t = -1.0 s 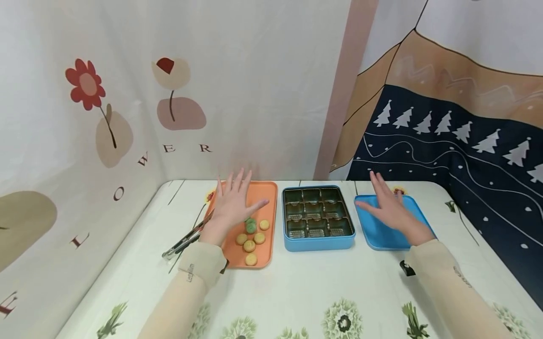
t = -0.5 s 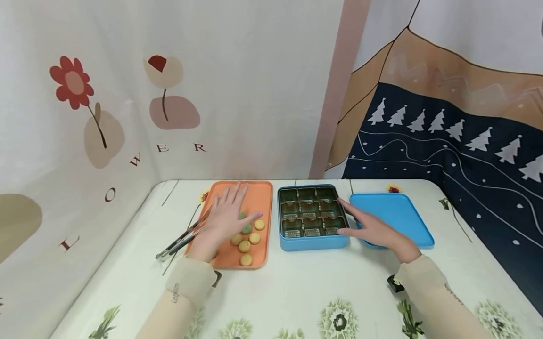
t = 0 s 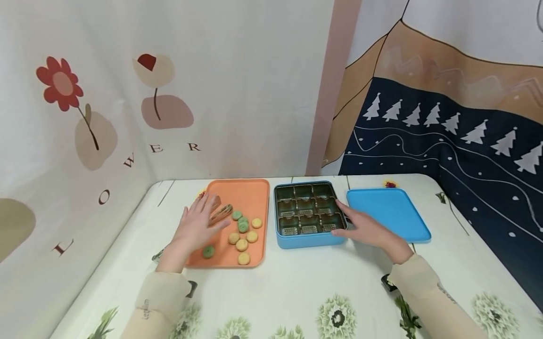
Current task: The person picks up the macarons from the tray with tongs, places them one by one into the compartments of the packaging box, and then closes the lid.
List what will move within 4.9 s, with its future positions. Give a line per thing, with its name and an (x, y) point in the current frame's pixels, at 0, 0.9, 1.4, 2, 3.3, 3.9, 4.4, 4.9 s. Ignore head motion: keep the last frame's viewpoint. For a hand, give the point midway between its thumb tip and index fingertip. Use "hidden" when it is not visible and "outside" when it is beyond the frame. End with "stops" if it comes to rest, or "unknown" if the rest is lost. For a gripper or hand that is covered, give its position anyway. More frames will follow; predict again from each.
metal tongs: (217, 215) (204, 222) (201, 214) (191, 235) (176, 258) (174, 259) (175, 258) (176, 254)
left hand: (214, 207) (192, 226) (194, 216) (182, 239) (163, 264) stops

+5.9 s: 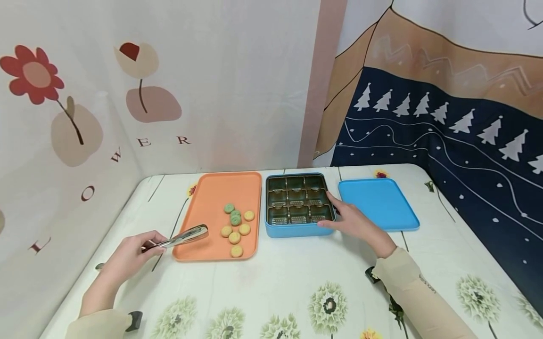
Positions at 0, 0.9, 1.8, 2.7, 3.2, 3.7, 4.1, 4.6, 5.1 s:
metal tongs: (171, 242) (179, 230) (191, 223) (205, 219) (214, 218) (223, 216) (230, 216) (237, 216) (245, 216)
left hand: (158, 250) (167, 236) (179, 229) (193, 224) (202, 223) (212, 221) (218, 222) (226, 222) (235, 222)

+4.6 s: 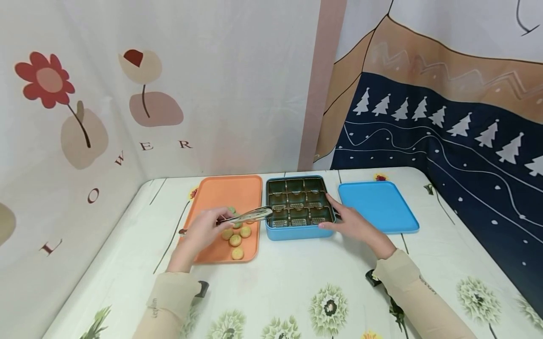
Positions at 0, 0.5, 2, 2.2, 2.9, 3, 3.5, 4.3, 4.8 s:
metal tongs: (238, 218) (246, 219) (218, 201) (217, 204) (202, 214) (202, 217) (186, 234) (187, 245) (187, 244)
left hand: (227, 225) (236, 225) (207, 212) (204, 214) (183, 226) (181, 226) (163, 240) (163, 251) (165, 251)

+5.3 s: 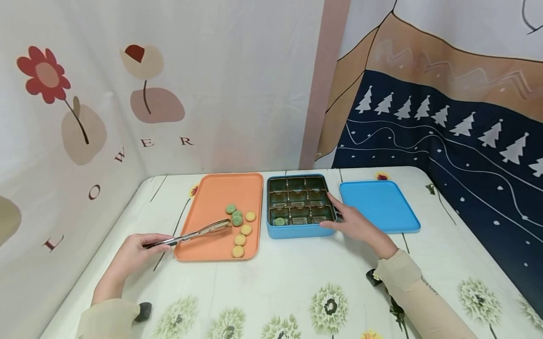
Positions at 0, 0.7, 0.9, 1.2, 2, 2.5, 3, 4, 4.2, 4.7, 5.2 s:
metal tongs: (187, 236) (191, 227) (194, 225) (198, 221) (210, 216) (221, 212) (236, 210) (257, 212) (259, 213) (262, 214) (257, 211)
yellow macaron: (227, 225) (232, 214) (234, 211) (239, 208) (250, 205) (262, 203) (276, 202) (296, 209) (299, 210) (301, 215) (303, 221)
left hand: (164, 244) (170, 233) (172, 230) (176, 227) (188, 223) (199, 219) (213, 215) (234, 217) (236, 218) (239, 218) (234, 216)

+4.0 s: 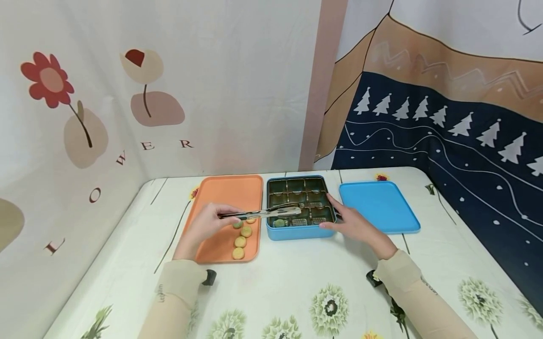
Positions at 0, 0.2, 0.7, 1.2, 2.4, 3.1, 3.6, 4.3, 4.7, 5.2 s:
metal tongs: (257, 214) (259, 215) (262, 216) (257, 213) (231, 215) (217, 221) (209, 225) (200, 229) (199, 231) (197, 233)
yellow macaron: (296, 210) (298, 211) (300, 216) (302, 222) stops
left hand: (234, 218) (236, 220) (239, 220) (234, 218) (209, 222) (194, 228) (186, 232) (178, 235) (178, 237) (176, 239)

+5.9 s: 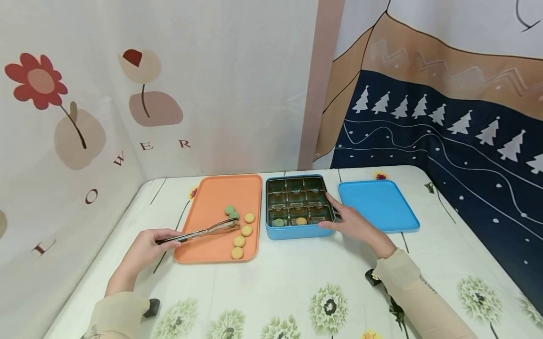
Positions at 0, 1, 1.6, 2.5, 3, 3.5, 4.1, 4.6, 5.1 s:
metal tongs: (197, 234) (203, 224) (215, 215) (246, 208) (264, 207) (275, 208) (284, 211) (284, 209) (272, 205)
green macaron: (233, 223) (241, 211) (253, 204) (284, 199) (302, 199) (312, 202) (320, 207) (322, 220) (322, 220)
left hand: (174, 241) (181, 232) (193, 223) (224, 214) (241, 214) (251, 214) (259, 215) (260, 214) (248, 212)

